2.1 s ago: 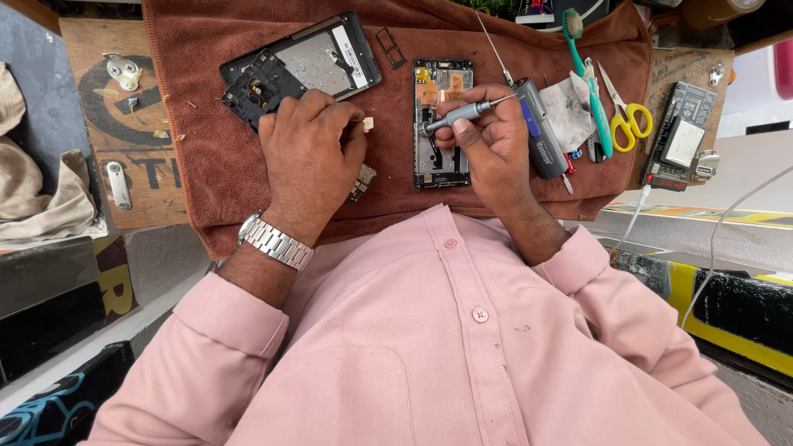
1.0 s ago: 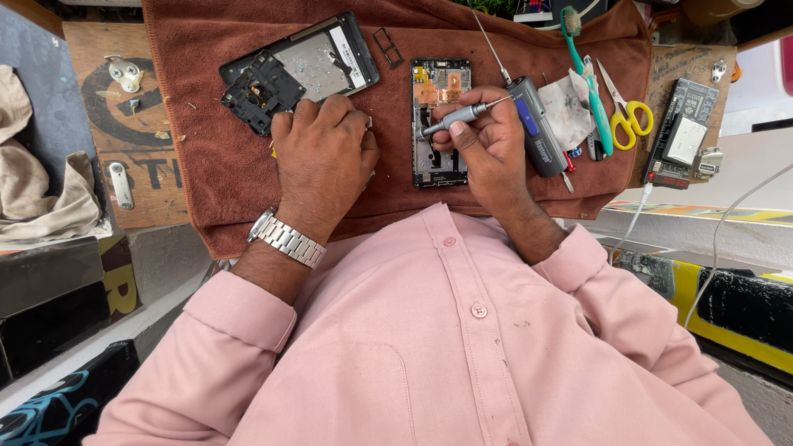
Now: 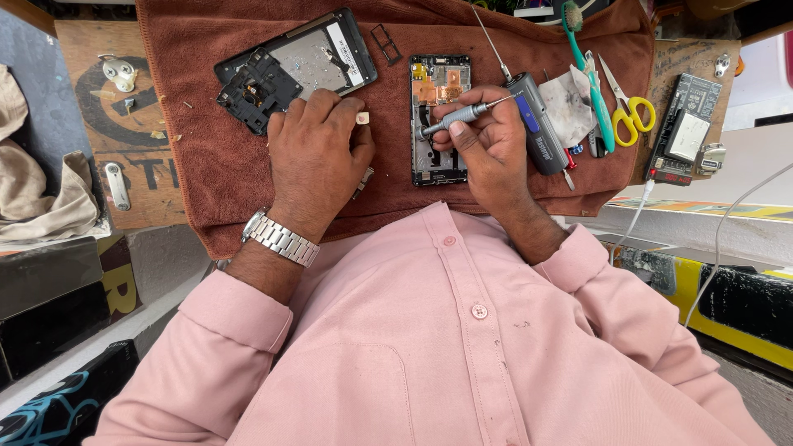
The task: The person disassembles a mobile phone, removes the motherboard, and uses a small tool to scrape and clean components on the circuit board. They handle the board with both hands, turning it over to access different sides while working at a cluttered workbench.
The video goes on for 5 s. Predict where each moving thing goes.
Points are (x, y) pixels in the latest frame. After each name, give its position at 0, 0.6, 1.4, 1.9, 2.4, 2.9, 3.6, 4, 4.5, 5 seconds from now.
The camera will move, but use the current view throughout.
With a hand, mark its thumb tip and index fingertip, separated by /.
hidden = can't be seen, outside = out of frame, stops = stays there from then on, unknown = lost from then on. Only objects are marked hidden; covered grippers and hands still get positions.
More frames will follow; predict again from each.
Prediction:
grey precision screwdriver: (462, 115) (600, 49) (567, 82) stops
thin metal scraper tool: (566, 175) (566, 175) (566, 175) (569, 178) (722, 148) (457, 161) (393, 133) (392, 132) (392, 131) (408, 178)
small silver square shield cover: (363, 118) (364, 124) (366, 121) (366, 123) (363, 124) (363, 125) (362, 125) (363, 126) (362, 125) (372, 177)
left hand: (360, 131)/(354, 106) (365, 135)/(357, 119) (365, 129)/(355, 122) (366, 134)/(356, 118) (361, 136)/(353, 118) (361, 141)/(352, 121) (361, 138)/(350, 119) (361, 140)/(351, 121) (361, 137)/(351, 123) (376, 188)/(367, 170)
right hand: (456, 124)/(465, 98) (574, 64)/(595, 32) (604, 138)/(608, 133) (572, 194)/(579, 189) (765, 133)/(752, 126) (467, 172)/(460, 158) (414, 149)/(394, 133) (411, 153)/(390, 132) (414, 148)/(393, 131) (422, 198)/(407, 175)

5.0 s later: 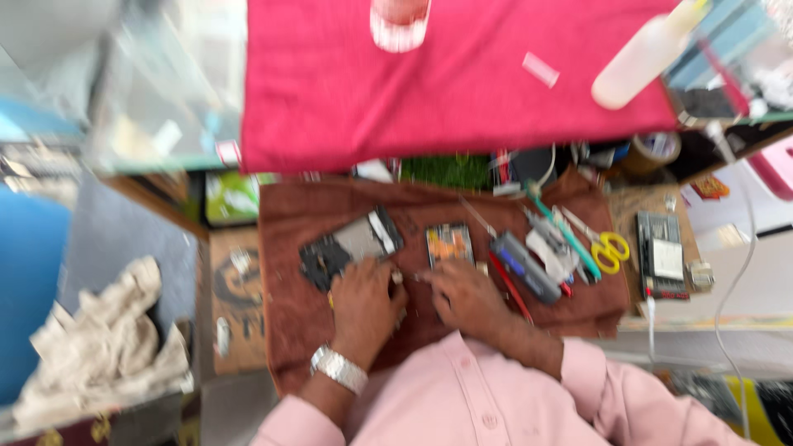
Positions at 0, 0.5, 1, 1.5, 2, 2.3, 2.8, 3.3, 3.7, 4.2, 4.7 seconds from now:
thin metal scraper tool: (424, 278) (426, 291) (434, 280) (437, 279) (445, 282) (447, 267) (444, 231) (432, 229) (432, 234) (424, 234) (419, 236)
small silver square shield cover: (396, 278) (412, 295) (427, 295) (431, 296) (431, 293) (430, 274) (428, 239) (413, 226) (406, 229) (397, 231) (395, 233)
left hand: (399, 286)/(392, 273) (405, 298)/(397, 286) (412, 290)/(408, 277) (410, 285)/(407, 272) (407, 280)/(401, 272) (412, 261)/(405, 254) (410, 234)/(409, 211) (405, 232)/(403, 214) (402, 237)/(398, 221) (398, 238)/(395, 226) (392, 239)/(390, 230)
right hand: (436, 293)/(423, 276) (450, 303)/(433, 290) (457, 295)/(442, 280) (459, 296)/(446, 279) (462, 295)/(452, 281) (461, 283)/(455, 265) (457, 242)/(449, 230) (448, 244)/(434, 229) (444, 245)/(433, 233) (444, 245)/(431, 232) (438, 247)/(422, 234)

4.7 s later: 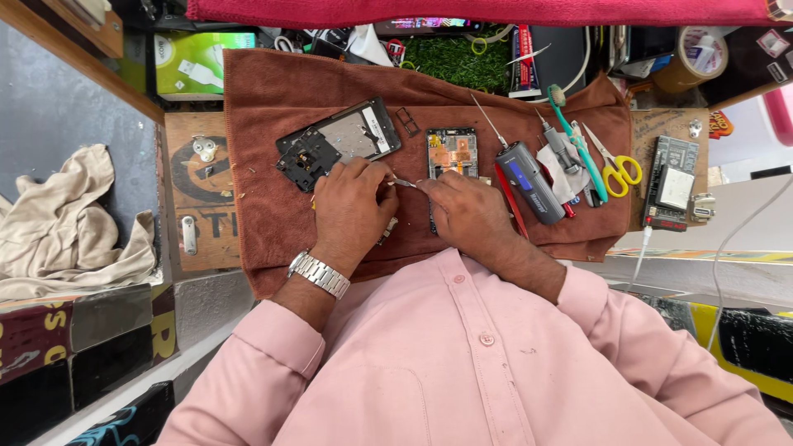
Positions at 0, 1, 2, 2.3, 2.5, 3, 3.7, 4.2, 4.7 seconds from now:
thin metal scraper tool: (418, 186) (420, 190) (454, 215) (424, 210) (383, 199) (416, 200) (435, 206) stops
small silver square shield cover: (390, 181) (385, 182) (347, 243) (347, 243) (347, 243) (392, 204) (413, 208) stops
right hand: (438, 199)/(421, 184) (435, 200)/(428, 189) (456, 218)/(461, 206) (436, 217)/(428, 201) (406, 206)/(393, 193) (437, 208)/(421, 198) (456, 214)/(442, 207) stops

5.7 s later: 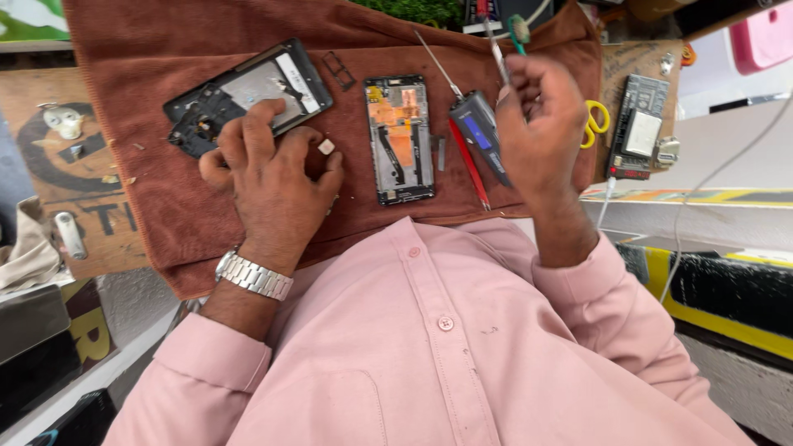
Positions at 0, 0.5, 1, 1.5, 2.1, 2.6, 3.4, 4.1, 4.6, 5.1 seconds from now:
thin metal scraper tool: (501, 64) (491, 63) (487, 75) stops
phone motherboard: (101, 309) (101, 309) (308, 209) (366, 201) hidden hidden hidden hidden (572, 204) outside
small flat metal blade: (441, 154) (441, 154) (441, 154) (441, 154) hidden hidden hidden (452, 176) (488, 233) hidden
left hand: (333, 159)/(314, 145) (313, 152)/(299, 141) (321, 202)/(285, 159) (351, 194)/(332, 166) (442, 122)/(448, 79) (269, 55)/(467, 25) (327, 86)/(395, 96) (347, 78)/(387, 106) (486, 176)/(475, 149) (528, 201)/(533, 115)
right hand: (500, 91)/(505, 63) (516, 82)/(519, 59) (512, 137)/(516, 125) (478, 195)/(481, 181) (463, 166)/(476, 141) (451, 171)/(462, 134) (455, 176)/(460, 159) (461, 180)/(453, 166) (504, 186)/(464, 207) (566, 166)/(557, 162)

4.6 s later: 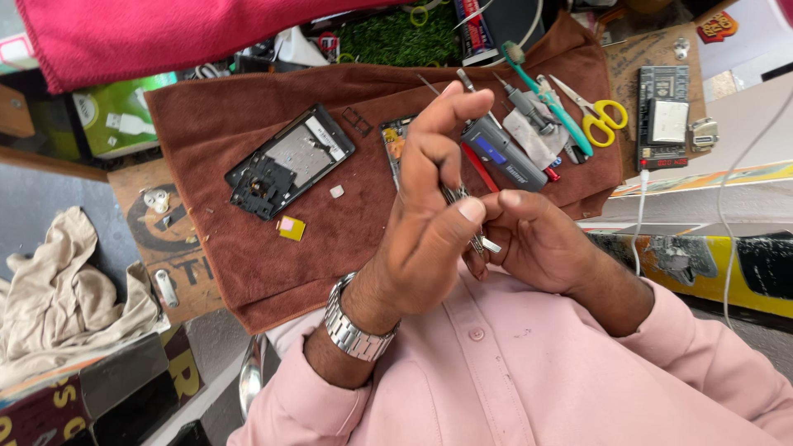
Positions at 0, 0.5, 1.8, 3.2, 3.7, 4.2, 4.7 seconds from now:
phone motherboard: (468, 233) (516, 195) (491, 182) (491, 192) (495, 203) (500, 209) (499, 214)
small flat metal blade: (491, 245) hidden (535, 169) (534, 177) (533, 190) (536, 198) (536, 206)
left hand: (461, 201)/(450, 179) (513, 214)/(506, 138) (518, 186)/(508, 153) (511, 201)/(503, 166) (512, 214)/(508, 180) (516, 222)/(512, 182) (517, 225)/(513, 188)
right hand: (498, 200)/(467, 224) (549, 176)/(542, 173) (548, 180)/(555, 158) (544, 191)/(544, 170) (547, 203)/(538, 190) (553, 205)/(542, 192) (551, 213)/(539, 202)

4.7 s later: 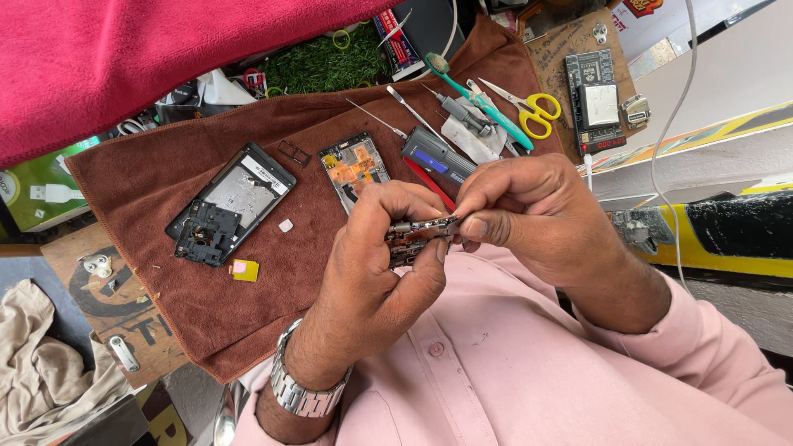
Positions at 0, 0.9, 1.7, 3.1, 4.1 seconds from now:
phone motherboard: (421, 237) (415, 234) (410, 232) (411, 226) (403, 228)
small flat metal blade: (456, 222) (464, 226) (445, 223) (448, 220) (441, 215)
left hand: (440, 245)/(426, 211) (435, 243)/(414, 216) (432, 241)/(413, 215) (432, 233)/(417, 207) (427, 230)/(406, 207)
right hand: (471, 226)/(459, 217) (474, 238)/(474, 217) (459, 236)/(458, 215) (468, 225)/(462, 212) (455, 223)/(452, 210)

